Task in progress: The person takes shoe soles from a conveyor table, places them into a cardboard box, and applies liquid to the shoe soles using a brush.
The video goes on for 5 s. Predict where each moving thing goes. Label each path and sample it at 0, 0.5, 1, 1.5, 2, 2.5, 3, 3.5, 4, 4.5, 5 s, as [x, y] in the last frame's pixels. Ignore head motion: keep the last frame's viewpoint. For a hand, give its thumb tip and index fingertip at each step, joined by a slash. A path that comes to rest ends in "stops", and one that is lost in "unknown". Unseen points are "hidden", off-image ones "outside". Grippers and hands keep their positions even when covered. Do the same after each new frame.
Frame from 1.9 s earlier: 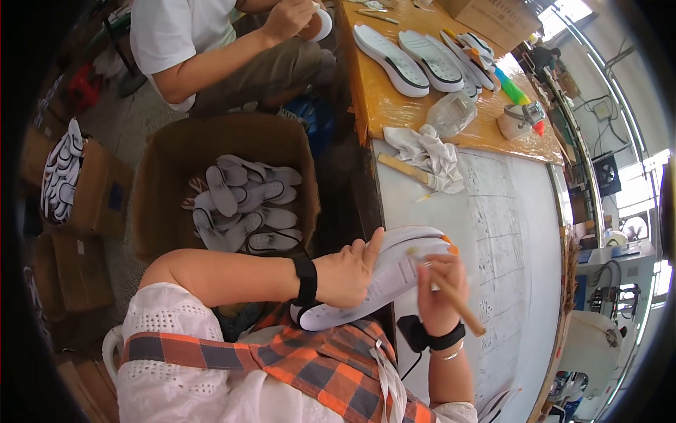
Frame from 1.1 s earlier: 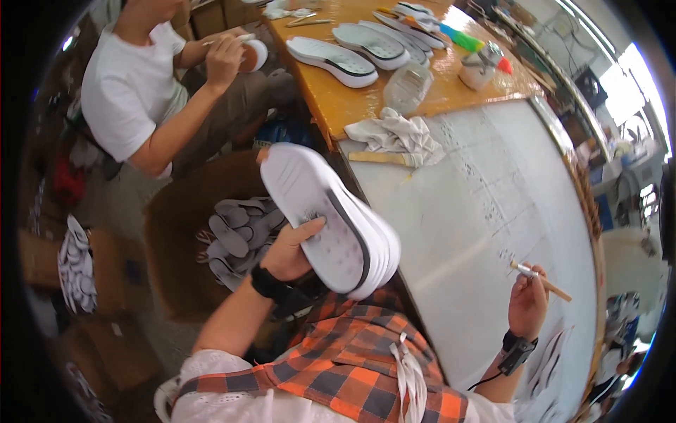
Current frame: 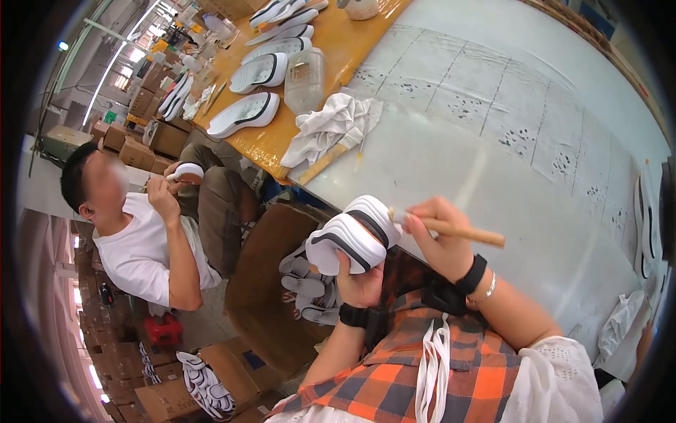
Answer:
wooden-handled brush: [448, 227] [445, 230] [452, 234] [454, 244] [454, 239] [448, 213] [375, 46] [332, 82] [368, 98] [376, 139] [384, 159]
white and orange shoe sole: [372, 220] [370, 219] [374, 216] [376, 213] [375, 216] [376, 215] [390, 216] [389, 224] [387, 222] [379, 225] [374, 231]
left hand: [337, 252]/[349, 233] [338, 250]/[350, 231] [339, 250]/[350, 230] [339, 250]/[350, 231] [339, 251]/[349, 233] [340, 250]/[350, 232] [355, 248]/[358, 235] [355, 252]/[363, 236] [351, 248]/[354, 233] [329, 258]/[346, 237] [340, 235]/[372, 207]
right hand: [412, 225]/[415, 226] [411, 219]/[415, 220] [418, 222]/[417, 223] [422, 232]/[420, 227] [422, 233]/[420, 227] [414, 211]/[414, 206] [350, 47]/[349, 54] [319, 64]/[320, 70] [391, 109]/[383, 99] [407, 182]/[387, 163] [617, 265]/[610, 233]

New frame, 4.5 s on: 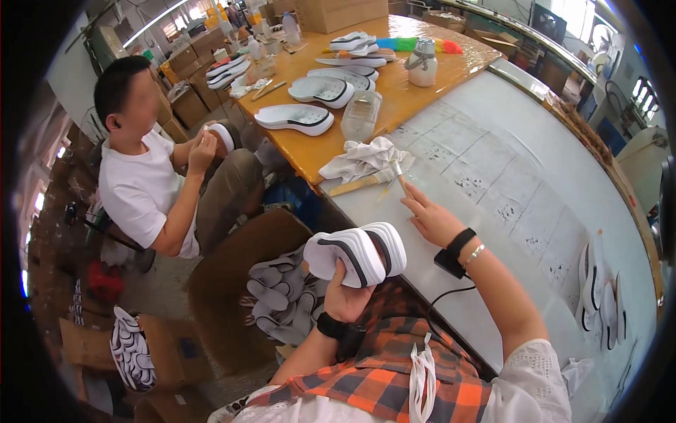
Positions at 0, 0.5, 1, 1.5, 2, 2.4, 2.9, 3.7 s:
wooden-handled brush: [404, 182] [402, 200] stops
white and orange shoe sole: [343, 258] [346, 255] [401, 256] [397, 261] [374, 280] [255, 274] hidden hidden
white and orange shoe sole: [384, 247] [382, 249] [437, 258] [480, 255] [320, 256] [250, 250] hidden hidden
white and orange shoe sole: [593, 277] [593, 277] [593, 277] [593, 277] [593, 277] [593, 277] [592, 262] [511, 261]
white and orange shoe sole: [586, 312] [586, 312] [586, 312] [586, 312] [586, 312] [586, 312] [586, 312] [590, 257]
left hand: [336, 261]/[353, 250] [358, 242]/[385, 231] [412, 237]/[444, 230] [412, 251]/[442, 241] [375, 266]/[413, 255] [247, 271]/[267, 254] [436, 233]/[458, 238] [490, 249]/[501, 250]
right hand: [416, 222]/[406, 202] [568, 302]/[564, 280] [453, 335]/[474, 268] [493, 320]/[490, 265] [477, 318]/[472, 305] [584, 309]/[584, 303] [570, 285]/[565, 278] [551, 284]/[546, 266]

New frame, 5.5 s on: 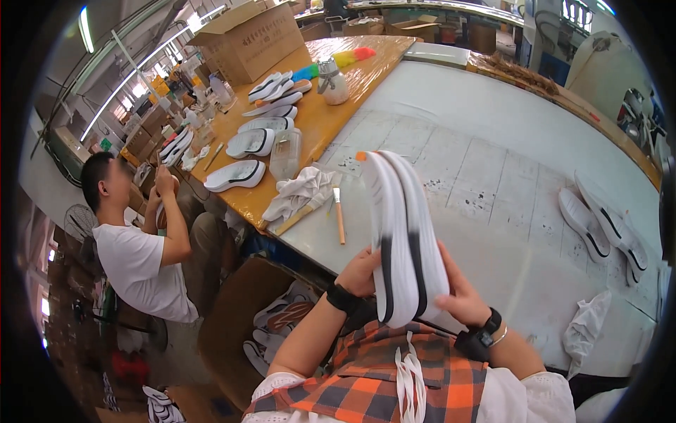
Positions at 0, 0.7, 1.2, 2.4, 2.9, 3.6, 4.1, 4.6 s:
white and orange shoe sole: [391, 243] [361, 254] [365, 272] hidden hidden hidden hidden hidden
pair of white and orange shoe soles: [598, 220] [598, 220] [598, 220] [573, 219] [551, 200] [432, 247] [452, 233] [441, 234]
left hand: [382, 247]/[401, 241] [366, 242]/[393, 227] [354, 263]/[397, 262] [255, 269]/[274, 249] [306, 258]/[326, 243] [430, 272]/[417, 236] [422, 240]/[419, 217] [406, 226]/[422, 213]
right hand: [436, 295]/[436, 244] [428, 332]/[436, 263] [439, 316]/[431, 285] [600, 240]/[597, 247] [568, 232]/[570, 217] [461, 273]/[449, 263] [466, 257]/[450, 258] [477, 233]/[461, 222]

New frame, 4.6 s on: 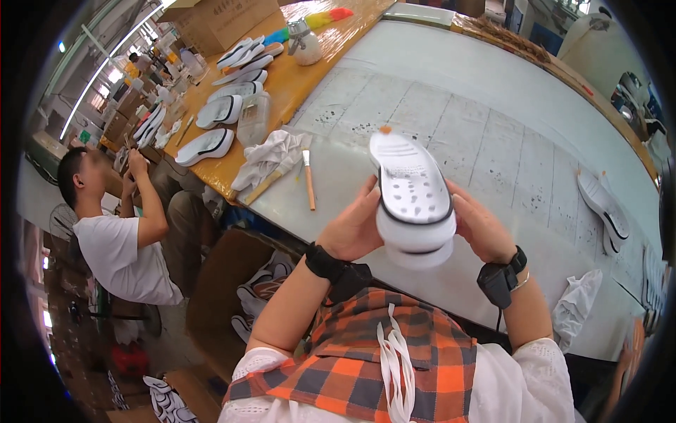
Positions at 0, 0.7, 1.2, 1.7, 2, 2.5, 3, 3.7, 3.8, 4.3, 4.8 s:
wooden-handled brush: [309, 181] [309, 181] [309, 181] [309, 181] [309, 181] [314, 180] [347, 190] [358, 252] [350, 240] [334, 220] [345, 229]
pair of white and orange shoe soles: [412, 199] [415, 202] [359, 202] [283, 225] [259, 270] [249, 244] [249, 237] [265, 238] [268, 237] [279, 232] [279, 232]
left hand: [373, 191]/[393, 176] [369, 188]/[403, 194] [364, 232]/[385, 216] [313, 261]/[330, 242] [270, 281]/[287, 263] [280, 262]/[293, 251] [281, 262]/[295, 250] [282, 263]/[297, 251] stops
right hand: [455, 198]/[438, 185] [457, 200]/[438, 189] [441, 233]/[417, 218] [387, 299]/[369, 236] [336, 246]/[320, 236] [314, 192]/[317, 192] [354, 200]/[342, 187] [342, 255]/[340, 247] [335, 242]/[332, 236] [316, 233]/[316, 229] [318, 240]/[321, 239]

